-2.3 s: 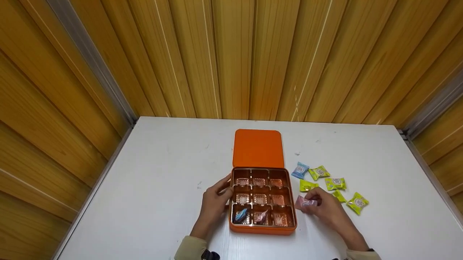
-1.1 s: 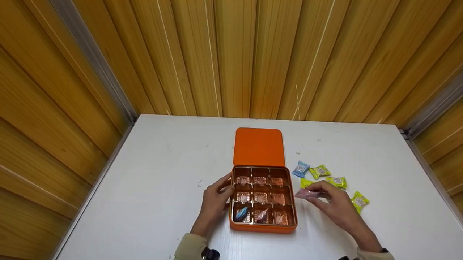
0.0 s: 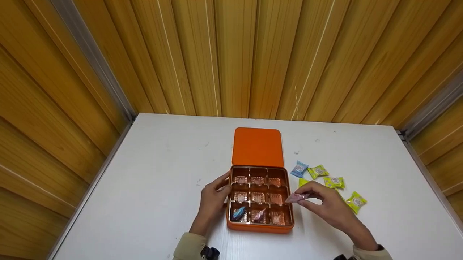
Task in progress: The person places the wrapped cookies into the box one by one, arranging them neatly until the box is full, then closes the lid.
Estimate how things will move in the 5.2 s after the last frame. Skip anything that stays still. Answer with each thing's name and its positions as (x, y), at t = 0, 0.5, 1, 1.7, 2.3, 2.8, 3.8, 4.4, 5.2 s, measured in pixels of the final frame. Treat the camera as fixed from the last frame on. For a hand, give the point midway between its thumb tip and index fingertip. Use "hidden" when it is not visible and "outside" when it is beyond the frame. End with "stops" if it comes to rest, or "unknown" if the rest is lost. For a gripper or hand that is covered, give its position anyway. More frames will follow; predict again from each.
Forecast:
pink wrapped cookie: (297, 198) (286, 207) (283, 213) (280, 215) stops
right hand: (300, 201) (290, 210) (286, 216) (285, 218) (286, 218) (292, 211) (312, 199) (324, 197) (333, 191)

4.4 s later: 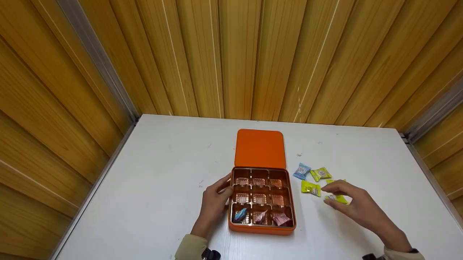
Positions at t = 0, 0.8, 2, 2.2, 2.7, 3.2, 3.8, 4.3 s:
right hand: (327, 199) (336, 193) (336, 204) (336, 204) (336, 206) (334, 204) stops

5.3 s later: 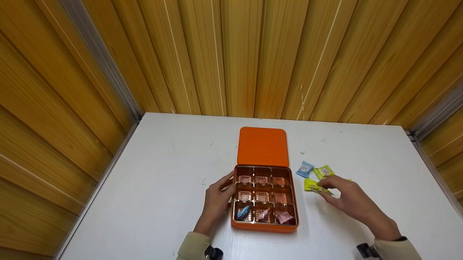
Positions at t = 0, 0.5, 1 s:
yellow-green wrapped cookie: (320, 188) (305, 185) (286, 184)
right hand: (323, 194) (307, 190) (288, 187)

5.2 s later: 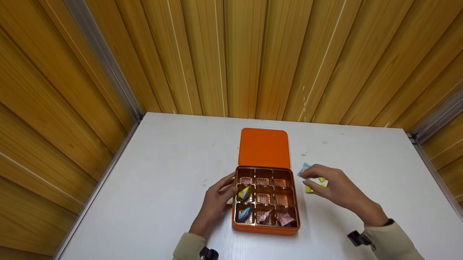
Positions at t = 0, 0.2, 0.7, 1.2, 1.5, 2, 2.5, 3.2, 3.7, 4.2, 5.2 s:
yellow-green wrapped cookie: (314, 188) (314, 188) (314, 188) (314, 188) (314, 188) (314, 188) (315, 187) (316, 189) (319, 190) (321, 191) (307, 179)
right hand: (306, 184) (318, 181) (332, 184) (335, 182) (333, 182) (325, 185) (317, 190) (316, 192) (318, 193) (319, 194) (309, 184)

